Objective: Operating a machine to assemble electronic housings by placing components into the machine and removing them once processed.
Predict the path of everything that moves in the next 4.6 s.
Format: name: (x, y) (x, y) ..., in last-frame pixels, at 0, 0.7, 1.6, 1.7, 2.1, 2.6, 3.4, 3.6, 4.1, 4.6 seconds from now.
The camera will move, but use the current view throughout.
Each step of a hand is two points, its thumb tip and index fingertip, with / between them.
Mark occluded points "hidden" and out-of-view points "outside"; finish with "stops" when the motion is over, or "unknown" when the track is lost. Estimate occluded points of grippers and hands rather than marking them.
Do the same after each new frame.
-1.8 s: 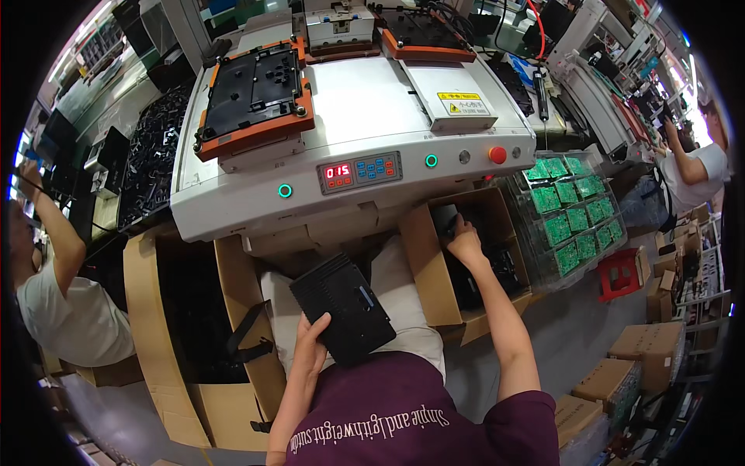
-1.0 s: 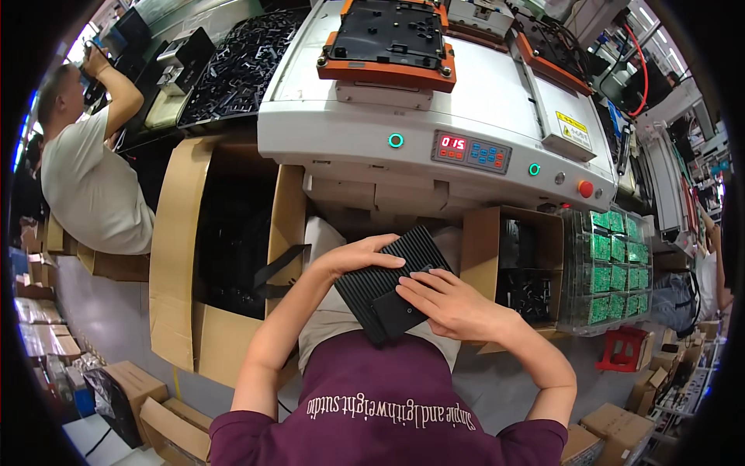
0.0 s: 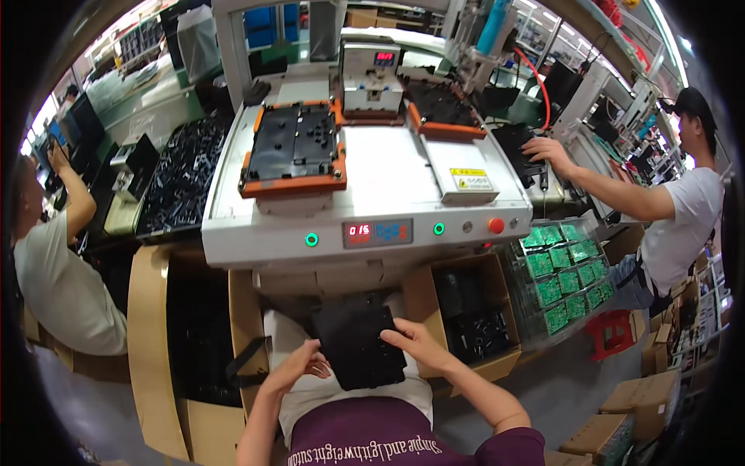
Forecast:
black ribbed plastic housing: (360, 345) (324, 351) (301, 350) (301, 346) (304, 340) (316, 242) (296, 137) (292, 138) (291, 139) (293, 117)
black ribbed plastic housing: (294, 142) (294, 141) (502, 108) (537, 127) (505, 156) (513, 158) stops
left hand: (310, 340)/(326, 352) (315, 357)/(311, 338) (288, 354)/(283, 332) (290, 351)/(285, 329) (289, 347)/(283, 327) (300, 244)/(299, 218) (328, 186)/(310, 135) (331, 193)/(314, 138) (328, 194)/(312, 140) (230, 313)/(221, 299)
right hand: (383, 336)/(377, 336) (332, 158)/(343, 136) (534, 132)/(533, 126) (561, 147)/(564, 143) (526, 158)/(522, 162) (404, 236)/(385, 216) (333, 133)/(345, 140) (349, 146)/(358, 146) (340, 172)/(341, 166) (324, 256)/(322, 232)

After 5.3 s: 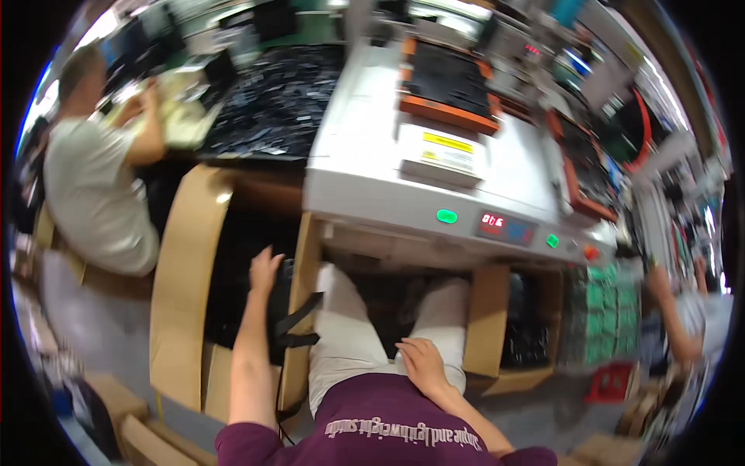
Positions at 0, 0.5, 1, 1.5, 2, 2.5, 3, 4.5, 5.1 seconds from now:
black ribbed plastic housing: hidden hidden (268, 314) (386, 316) (407, 320) (411, 327) (422, 351) (411, 326) (416, 329)
small black cover plate: hidden hidden hidden hidden hidden hidden hidden (526, 288) (436, 334)
thin plastic insert strip: hidden hidden hidden (535, 327) (431, 315) (426, 309) hidden (440, 329) hidden
left hand: (280, 255)/(269, 247) (217, 264)/(209, 252) (302, 328)/(322, 308) (403, 346)/(430, 339) (418, 350)/(438, 353) (415, 351)/(432, 356) (414, 369)/(427, 373) (401, 334)/(390, 306) (405, 333)/(398, 306)
right hand: (404, 354)/(400, 345) (528, 302)/(527, 297) (516, 328)/(527, 316) (536, 325)/(538, 326) (442, 320)/(449, 308) (434, 328)/(428, 314) (433, 331)/(433, 311) (517, 290)/(527, 280) (454, 349)/(439, 343)

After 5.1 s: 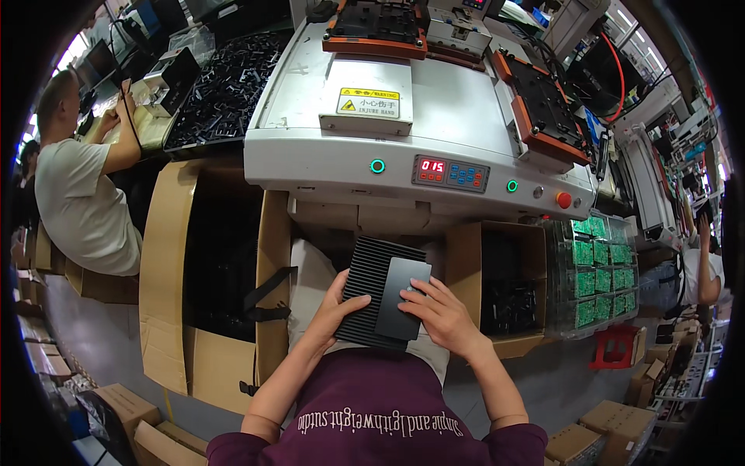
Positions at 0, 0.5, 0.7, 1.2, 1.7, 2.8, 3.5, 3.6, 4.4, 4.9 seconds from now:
black ribbed plastic housing: (544, 105) (544, 105) (544, 105) (544, 105) (544, 93) (611, 133) (611, 133) (611, 133) hidden hidden
black ribbed plastic housing: (382, 294) (387, 293) (372, 287) (365, 301) (377, 292) (498, 117) (533, 104) (540, 104) (537, 81) (537, 81)
left hand: (370, 298)/(364, 271) (326, 282)/(357, 306) (331, 289)/(338, 273) (355, 310)/(351, 281) (362, 310)/(356, 281) (518, 111)/(485, 94) (554, 157)/(558, 111) (550, 163)/(558, 116) (539, 161)/(555, 112) (240, 263)/(233, 254)
right hand: (425, 314)/(406, 308) (411, 310)/(408, 292) (410, 286)/(410, 287) (579, 141)/(572, 140) (558, 90)/(557, 105) (594, 126)/(574, 106) (560, 115)/(553, 118) (573, 129)/(571, 130) (561, 178)/(569, 164) (501, 230)/(514, 209)

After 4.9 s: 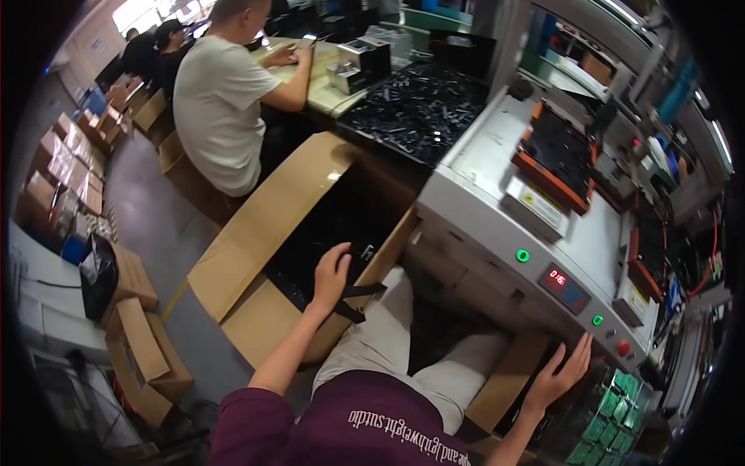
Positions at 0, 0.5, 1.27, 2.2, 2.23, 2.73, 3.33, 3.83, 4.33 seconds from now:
black ribbed plastic housing: hidden hidden (351, 285) (446, 385) (443, 386) (432, 397) stops
thin plastic insert strip: hidden hidden hidden (543, 404) (539, 398) (458, 377) (454, 378) (447, 381) hidden
left hand: (347, 256)/(345, 245) (331, 251)/(341, 239) (347, 296)/(371, 276) (438, 380)/(455, 364) (439, 380)/(455, 365) (439, 387)/(452, 382) (435, 392)/(453, 383) (437, 394)/(456, 384) (447, 398)/(456, 388)
right hand: (567, 348)/(586, 335) (455, 367)/(456, 354) (568, 397)/(566, 397) (552, 400)/(552, 399) (544, 397)/(544, 396) (463, 387)/(466, 380) (454, 387)/(460, 380) (452, 394)/(454, 385) (456, 394)/(454, 388)

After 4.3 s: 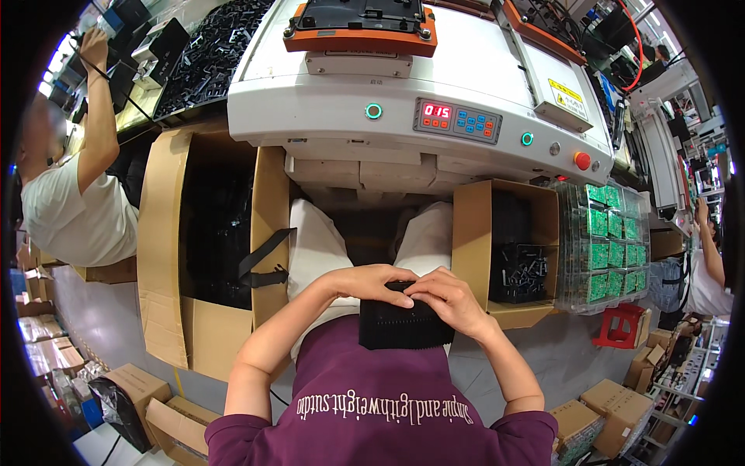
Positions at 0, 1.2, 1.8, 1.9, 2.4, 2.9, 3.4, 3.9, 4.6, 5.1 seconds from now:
black ribbed plastic housing: (405, 315) (401, 244) (370, 253) (372, 253) (374, 251) (379, 256) (383, 266) (373, 277) (364, 241) (346, 250)
small black cover plate: hidden hidden hidden hidden (521, 203) (447, 256) (402, 283) hidden hidden hidden
thin plastic insert strip: hidden (430, 236) (400, 249) (402, 250) (407, 249) (412, 274) hidden hidden hidden hidden
left hand: (412, 307)/(421, 288) (386, 262)/(384, 239) (352, 255)/(350, 232) (353, 256)/(351, 233) (357, 250)/(355, 228) (368, 241)/(371, 220) (380, 249)/(388, 228) (352, 241)/(366, 253) (357, 268)/(358, 237) (337, 276)/(340, 245)
right hand: (420, 298)/(413, 292) (443, 238)/(444, 234) (510, 203)/(513, 211) (511, 203)/(514, 209) (511, 208)/(524, 210) (461, 276)/(454, 228) (417, 307)/(388, 274) (406, 303)/(393, 277) (444, 85)/(451, 68) (416, 20)/(423, 27)

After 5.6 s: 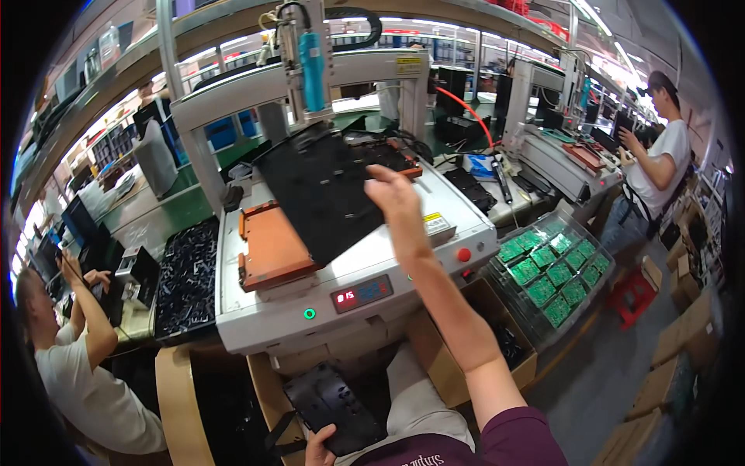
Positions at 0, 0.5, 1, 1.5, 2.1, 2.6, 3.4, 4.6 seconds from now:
black ribbed plastic housing: (322, 191) (485, 181) (479, 192) (480, 183) (480, 183) (480, 183) hidden hidden
black ribbed plastic housing: (334, 410) (332, 400) (345, 386) (355, 385) (322, 277) (292, 233) (287, 234) (283, 237)
left hand: (335, 424)/(326, 406) (333, 423)/(327, 408) (343, 417)/(339, 401) (351, 405)/(344, 384) (289, 291)/(301, 275) (323, 280)/(302, 246) (320, 276)/(307, 251) (285, 359)/(265, 345)
right hand: (378, 185)/(377, 171) (504, 179)/(508, 176) (489, 200)/(481, 204) (499, 196)/(503, 195) (351, 250)/(355, 262) (312, 209)/(321, 216) (325, 253)/(326, 248) (325, 333)/(322, 311)

